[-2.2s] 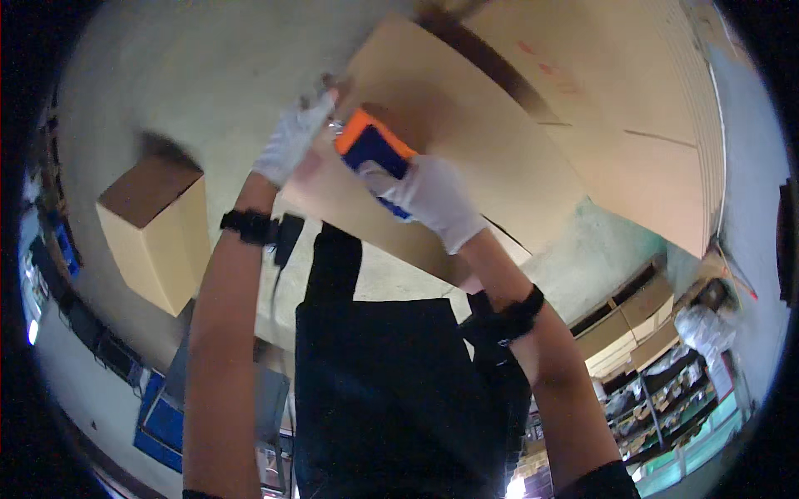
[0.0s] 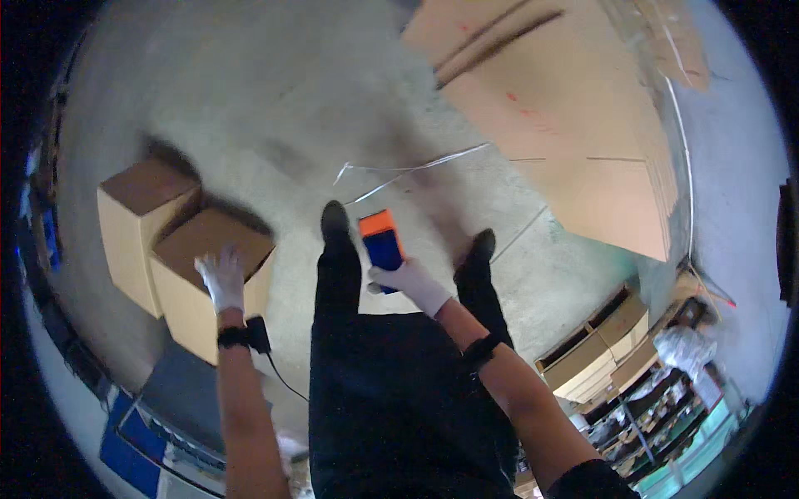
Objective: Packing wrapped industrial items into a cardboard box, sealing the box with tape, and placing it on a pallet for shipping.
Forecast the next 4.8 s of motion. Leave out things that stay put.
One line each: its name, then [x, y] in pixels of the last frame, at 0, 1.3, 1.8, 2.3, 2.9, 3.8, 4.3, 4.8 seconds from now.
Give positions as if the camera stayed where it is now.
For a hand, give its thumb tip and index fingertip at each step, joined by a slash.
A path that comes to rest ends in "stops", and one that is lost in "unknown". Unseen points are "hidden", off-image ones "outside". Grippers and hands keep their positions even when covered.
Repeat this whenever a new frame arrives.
orange and blue tape dispenser: [382, 246] [647, 260] [595, 279] [532, 216] [633, 154] [510, 238] [465, 188] [444, 179]
brown cardboard box: [212, 277] [240, 272] stops
brown cardboard box: [549, 131] [593, 229] [514, 231] [490, 224] [491, 192] [492, 198] [475, 189] [480, 194]
left hand: [231, 258]/[237, 241] [525, 189]/[533, 165] [367, 155]/[370, 133] [448, 218]/[451, 170] [430, 204]/[412, 151] [466, 197]/[453, 163] [382, 129]/[384, 131] [395, 149]/[385, 148]
right hand: [387, 272]/[395, 271] [631, 272]/[650, 263] [564, 284]/[567, 288] [528, 231]/[537, 230] [599, 180]/[604, 168] [509, 253]/[511, 249] [471, 213]/[478, 221] [439, 196]/[465, 218]

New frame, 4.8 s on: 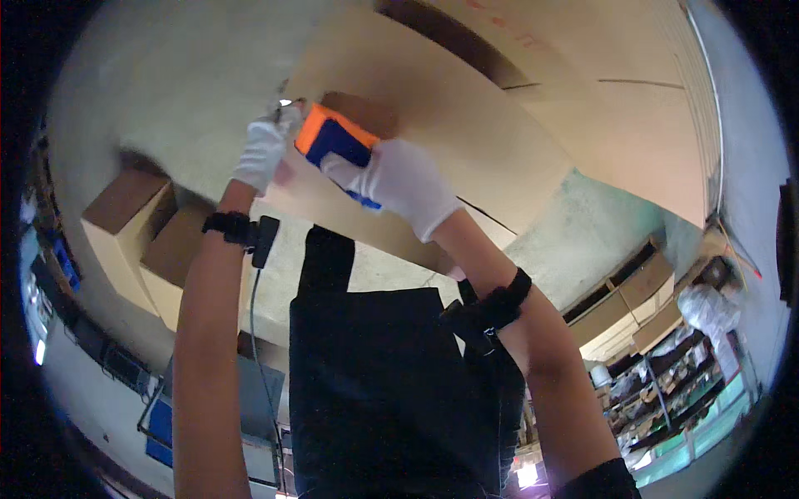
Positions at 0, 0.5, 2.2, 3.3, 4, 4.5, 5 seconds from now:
orange and blue tape dispenser: [337, 143] [523, 242] [270, 207] [697, 199] [612, 252] [556, 212] [452, 136]
brown cardboard box: [418, 143] [405, 153] [131, 129] stops
brown cardboard box: [599, 100] [599, 100] [599, 100] [572, 115] [451, 182] [414, 182] [414, 170]
left hand: [300, 114]/[294, 113] [459, 216]/[456, 158] [114, 208]/[116, 188] [632, 168]/[641, 137] [239, 175]/[241, 147] [400, 202]/[374, 135] [316, 305]/[301, 255]
right hand: [328, 170]/[383, 186] [521, 254]/[532, 256] [238, 264]/[255, 255] [671, 206]/[695, 197] [573, 254]/[575, 257] [535, 231]/[550, 217] [446, 167]/[465, 154]

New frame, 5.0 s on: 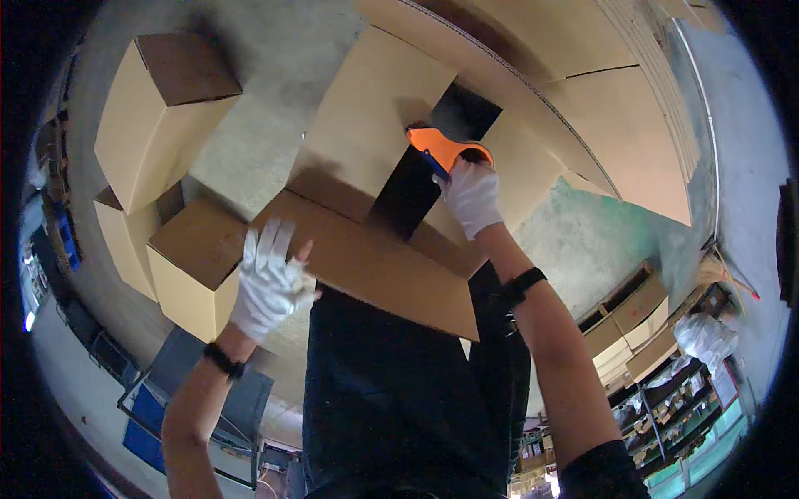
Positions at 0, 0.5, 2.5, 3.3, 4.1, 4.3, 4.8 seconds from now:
orange and blue tape dispenser: [446, 151] [592, 136] [380, 168] [514, 236] [431, 214] [393, 205] [256, 178]
brown cardboard box: [412, 181] [403, 154] [422, 154] [458, 173] [205, 148] [40, 230] [58, 178]
left hand: [315, 282]/[308, 230] [374, 178]/[312, 138] [320, 117]/[313, 108] [505, 232]/[515, 220] [115, 262]/[124, 244] [79, 346]/[79, 313] [99, 186]/[110, 165]
right hand: [440, 177]/[456, 167] [543, 154]/[553, 149] [387, 182]/[416, 197] [505, 236]/[516, 252] [571, 348]/[563, 330] [281, 118]/[300, 104] [232, 229]/[249, 217]

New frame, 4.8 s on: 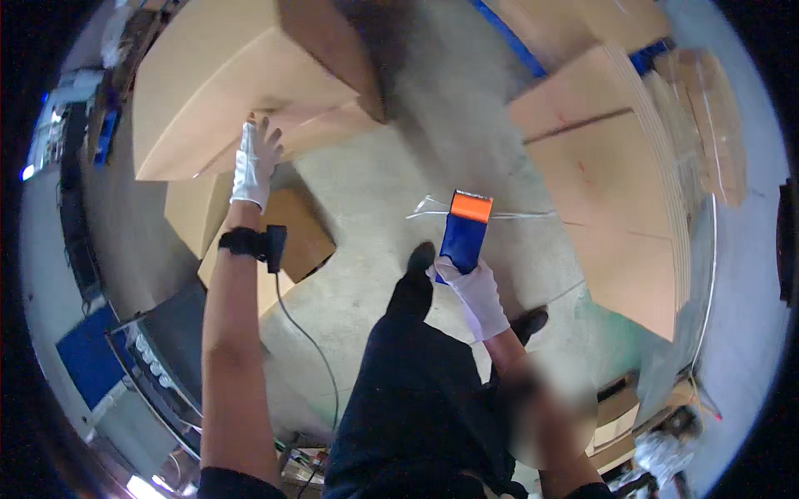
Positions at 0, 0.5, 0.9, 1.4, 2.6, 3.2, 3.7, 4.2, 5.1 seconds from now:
orange and blue tape dispenser: [464, 233] [603, 311] [662, 324] [619, 319] [543, 259] [587, 299] [540, 290] [540, 293] [545, 308]
brown cardboard box: [237, 87] [273, 105] stops
brown cardboard box: [599, 193] [599, 193] [599, 224] [534, 256] [516, 276] [515, 265] [526, 264] [534, 267] [509, 261]
left hand: [245, 129]/[255, 116] [612, 273]/[624, 257] [637, 273]/[652, 261] [518, 213]/[496, 199] [452, 345]/[474, 314] [487, 267]/[468, 223] [508, 264]/[523, 235] [535, 276]/[535, 268] [471, 197]/[459, 197]
right hand: [430, 259]/[437, 254] [585, 324]/[583, 322] [643, 329]/[642, 328] [601, 330]/[621, 324] [534, 277]/[548, 273] [563, 301]/[575, 293] [541, 305]/[540, 310] [540, 312]/[543, 313] [544, 321]/[539, 328]

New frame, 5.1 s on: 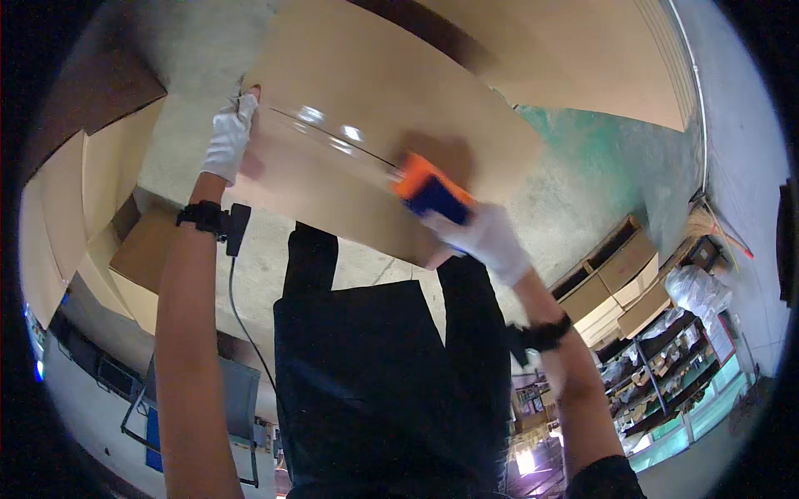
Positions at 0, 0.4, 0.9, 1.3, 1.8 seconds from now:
orange and blue tape dispenser: [432, 193] [493, 230] [494, 221] [484, 209] hidden
brown cardboard box: [375, 137] [380, 145] [374, 143] [361, 136] [262, 151]
left hand: [251, 94]/[253, 102] [465, 234]/[473, 184] [467, 220]/[475, 207] [471, 197]/[468, 185] [141, 245]/[145, 228]
right hand: [431, 220]/[439, 228] [497, 243]/[510, 241] [480, 218]/[494, 234] [477, 205]/[483, 213] [451, 177]/[442, 169]

